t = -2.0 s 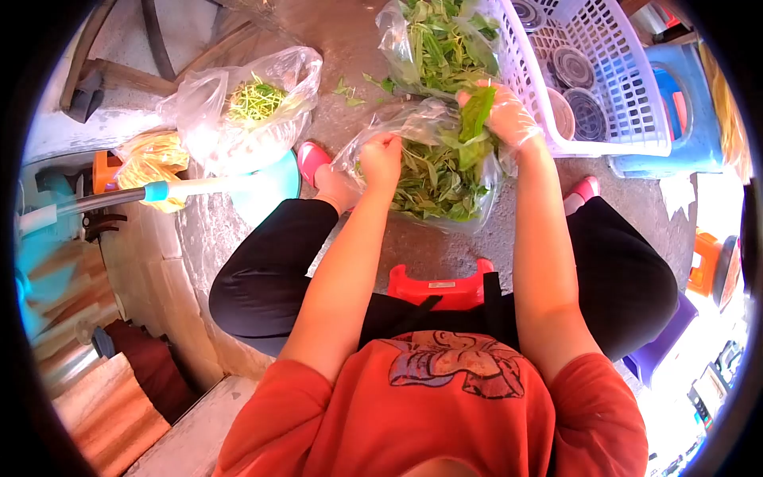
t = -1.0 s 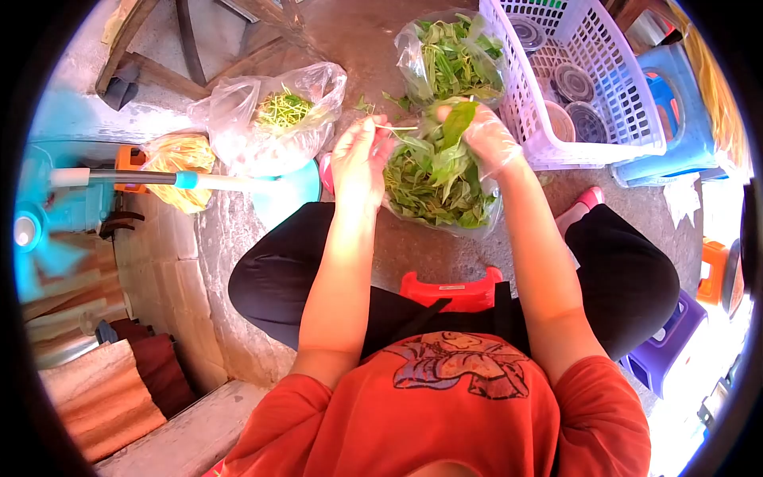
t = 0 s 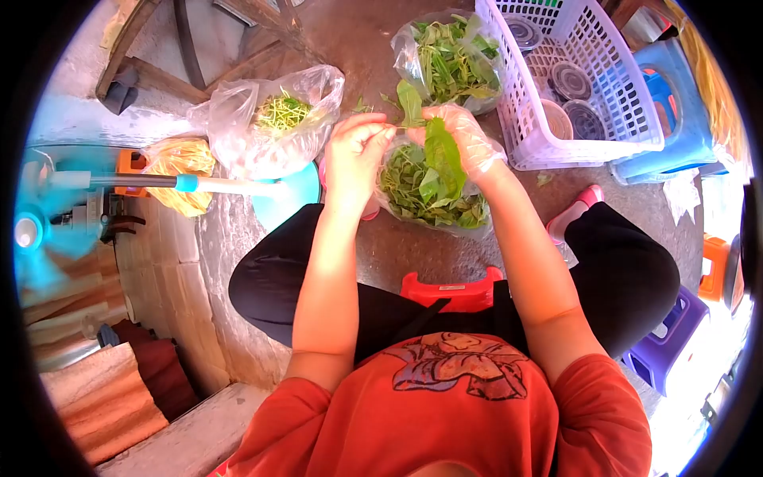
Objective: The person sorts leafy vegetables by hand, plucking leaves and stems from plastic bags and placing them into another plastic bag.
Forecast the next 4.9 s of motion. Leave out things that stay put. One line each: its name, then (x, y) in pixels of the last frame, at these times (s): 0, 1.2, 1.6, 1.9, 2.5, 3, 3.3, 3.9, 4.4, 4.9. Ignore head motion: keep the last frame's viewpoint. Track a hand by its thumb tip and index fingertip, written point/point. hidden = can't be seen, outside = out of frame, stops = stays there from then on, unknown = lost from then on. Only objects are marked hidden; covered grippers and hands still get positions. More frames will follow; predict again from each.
clear plastic bag of plucked leaves: (448, 62) (451, 51) (413, 52) (411, 57) (431, 58) (425, 66) stops
leafy green sprig: hidden hidden hidden hidden hidden hidden hidden (403, 138) (384, 111) (289, 90)
handful of green leaves: hidden hidden hidden hidden hidden hidden hidden hidden (420, 130) (448, 173)
left hand: (390, 131)/(389, 126) (397, 52)/(397, 47) (359, 31)/(362, 29) (363, 48)/(356, 42) (429, 79)/(422, 58) (413, 96)/(418, 84) (402, 157)/(410, 141) (390, 126)/(395, 132) (366, 110)/(373, 111) (312, 98)/(306, 95)
right hand: (413, 130)/(418, 124) (408, 87)/(411, 82) (393, 57)/(389, 51) (409, 33)/(399, 22) (487, 86)/(486, 72) (425, 93)/(424, 92) (460, 169)/(457, 161) (416, 150)/(420, 153) (442, 113)/(440, 119) (453, 169)/(450, 169)

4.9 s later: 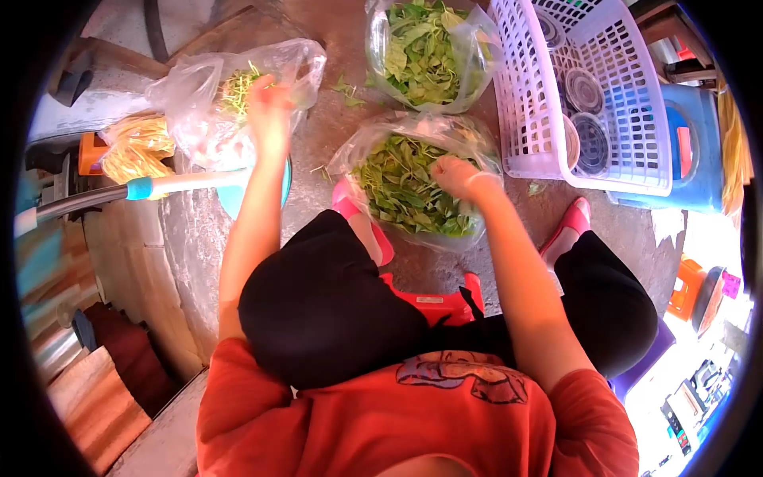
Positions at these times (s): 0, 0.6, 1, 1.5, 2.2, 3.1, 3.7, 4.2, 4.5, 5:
handful of green leaves: (439, 181) (446, 182) (472, 165) (416, 198) (439, 196) (472, 172) (444, 187) (443, 174) (446, 187) (440, 172)
leafy green sprig: hidden (416, 154) (376, 127) (386, 133) hidden hidden hidden hidden hidden hidden
leafy green sprig: hidden hidden hidden hidden (412, 170) (389, 124) (279, 102) hidden hidden hidden
leafy green sprig: hidden hidden hidden hidden hidden hidden hidden (436, 169) (419, 166) (395, 160)
left hand: (284, 84)/(276, 79) (405, 159)/(405, 154) (373, 125)/(379, 131) (379, 124)/(387, 124) (397, 161)/(395, 156) (368, 127)/(376, 134) (279, 95)/(282, 96) (422, 172)/(425, 164) (408, 161)/(409, 155) (381, 148)/(383, 146)
right hand: (445, 179)/(441, 176) (430, 152)/(432, 145) (469, 116)/(460, 123) (388, 164)/(391, 162) (432, 173)/(431, 169) (461, 131)/(454, 134) (428, 165)/(433, 166) (446, 175)/(444, 164) (424, 172)/(428, 162) (434, 147)/(427, 137)

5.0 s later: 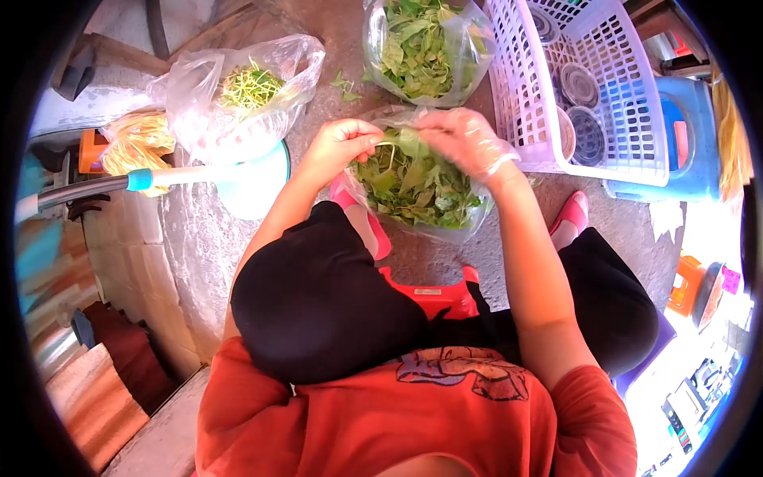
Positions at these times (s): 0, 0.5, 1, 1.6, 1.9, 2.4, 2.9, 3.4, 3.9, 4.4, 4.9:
handful of green leaves: (435, 161) (440, 166) (449, 145) (430, 161) (468, 138) (439, 156) (430, 168) (469, 163) (418, 118) (422, 29) hidden
leafy green sprig: (391, 149) (401, 142) (397, 132) (393, 123) hidden hidden hidden hidden hidden hidden hidden
leafy green sprig: hidden hidden hidden hidden hidden hidden (402, 129) (420, 120) hidden hidden hidden
left hand: (377, 138)/(380, 137) (386, 147)/(388, 150) (380, 135)/(383, 140) (373, 129)/(376, 133) (244, 100)/(241, 98) (362, 175)/(362, 170) (392, 131)/(393, 136) (390, 119)/(398, 125) (340, 103)/(347, 106) (367, 66)/(374, 47) (365, 56)/(370, 45)
right hand: (429, 136)/(422, 127) (421, 136)/(421, 131) (457, 110)/(457, 112) (424, 123)/(431, 128) (482, 102)/(471, 106) (440, 119)/(439, 124) (413, 136)/(412, 125) (500, 103)/(485, 96) (432, 72)/(429, 81) (420, 17)/(431, 1) (449, 45)/(444, 27)

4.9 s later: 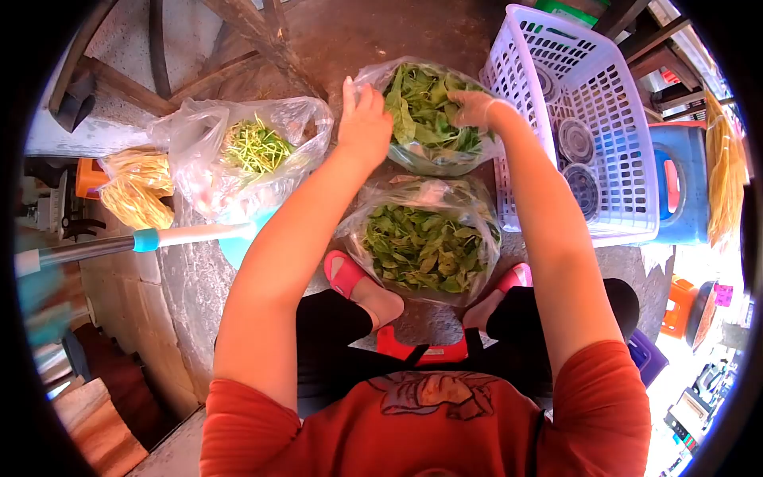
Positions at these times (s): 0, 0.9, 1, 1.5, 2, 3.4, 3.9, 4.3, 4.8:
leafy green sprig: hidden hidden hidden hidden (422, 240) (453, 251) (448, 255) hidden hidden
leafy green sprig: hidden hidden hidden hidden hidden hidden hidden (412, 232) (448, 238)
left hand: (378, 130)/(381, 117) (412, 252)/(412, 241) (421, 256)/(419, 251) (420, 244)/(422, 231) (419, 250)/(419, 236) (433, 250)/(434, 229) (448, 260)/(446, 258) (420, 239)/(412, 242) (435, 258)/(431, 259)
right hand: (459, 118)/(453, 96) (456, 122)/(452, 103) (425, 209)/(422, 192) (453, 258)/(442, 244) (478, 269)/(468, 242) (473, 252)/(472, 240) (465, 257)/(464, 249) (493, 212)/(488, 213) (495, 224)/(494, 209)

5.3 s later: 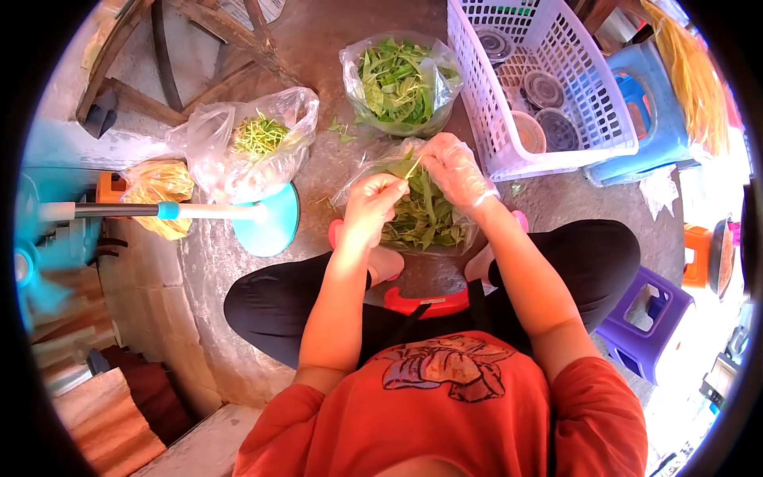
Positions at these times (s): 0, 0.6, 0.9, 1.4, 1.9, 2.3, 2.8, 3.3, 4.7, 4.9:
leafy green sprig: (412, 168) (406, 160) (396, 152) (341, 146) (329, 170) (356, 170) (275, 154) hidden hidden hidden
broad green leaf: hidden hidden hidden hidden (418, 180) (390, 171) (368, 80) hidden hidden hidden
left hand: (403, 184)/(403, 190) (397, 176)/(400, 183) (387, 168)/(390, 175) (346, 163)/(351, 157) (349, 167)/(350, 173) (364, 170)/(377, 171) (286, 148)/(287, 148) (342, 138)/(342, 131) (376, 178)/(375, 175) (387, 177)/(388, 176)
right hand: (426, 161)/(425, 158) (408, 172)/(406, 177) (430, 125)/(431, 133) (377, 41)/(387, 30) (425, 187)/(429, 177) (407, 169)/(410, 167) (385, 127)/(391, 130) (432, 198)/(430, 186) (438, 193)/(423, 180) (403, 178)/(396, 165)

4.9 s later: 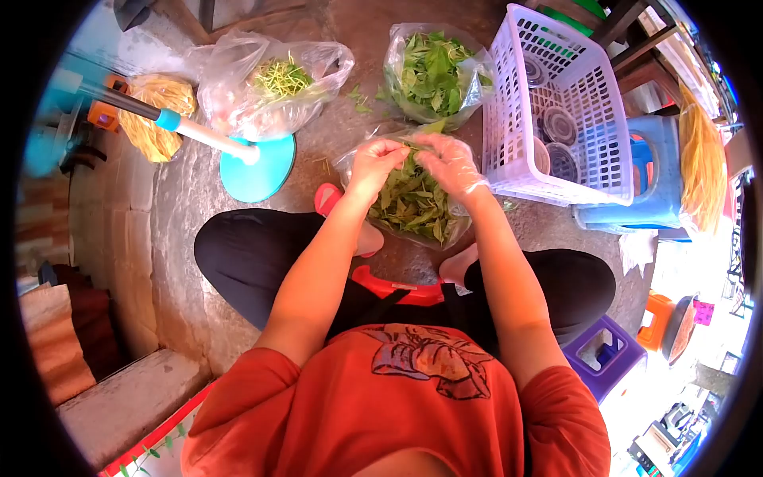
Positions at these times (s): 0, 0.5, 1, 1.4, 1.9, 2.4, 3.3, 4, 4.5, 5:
leafy green sprig: (417, 141) (411, 149) (399, 144) hidden hidden hidden hidden hidden hidden hidden
leafy green sprig: hidden hidden hidden (428, 199) (429, 176) (413, 174) (424, 163) (419, 170) hidden hidden
leafy green sprig: hidden hidden hidden hidden hidden hidden hidden hidden (447, 220) (456, 188)
left hand: (406, 150)/(406, 150) (412, 146)/(413, 148) (394, 138)/(392, 140) (407, 180)/(410, 171) (424, 179)/(425, 180) (411, 160)/(406, 164) (422, 162)/(421, 168) (418, 162)/(420, 169) (409, 167)/(411, 161) (409, 144)/(422, 156)
right hand: (424, 155)/(420, 141) (415, 150)/(416, 146) (431, 146)/(426, 149) (429, 206)/(439, 202) (433, 161)/(430, 163) (422, 175)/(427, 170) (453, 149)/(448, 147) (439, 161)/(444, 159) (448, 219)/(458, 211) (448, 182)/(447, 164)

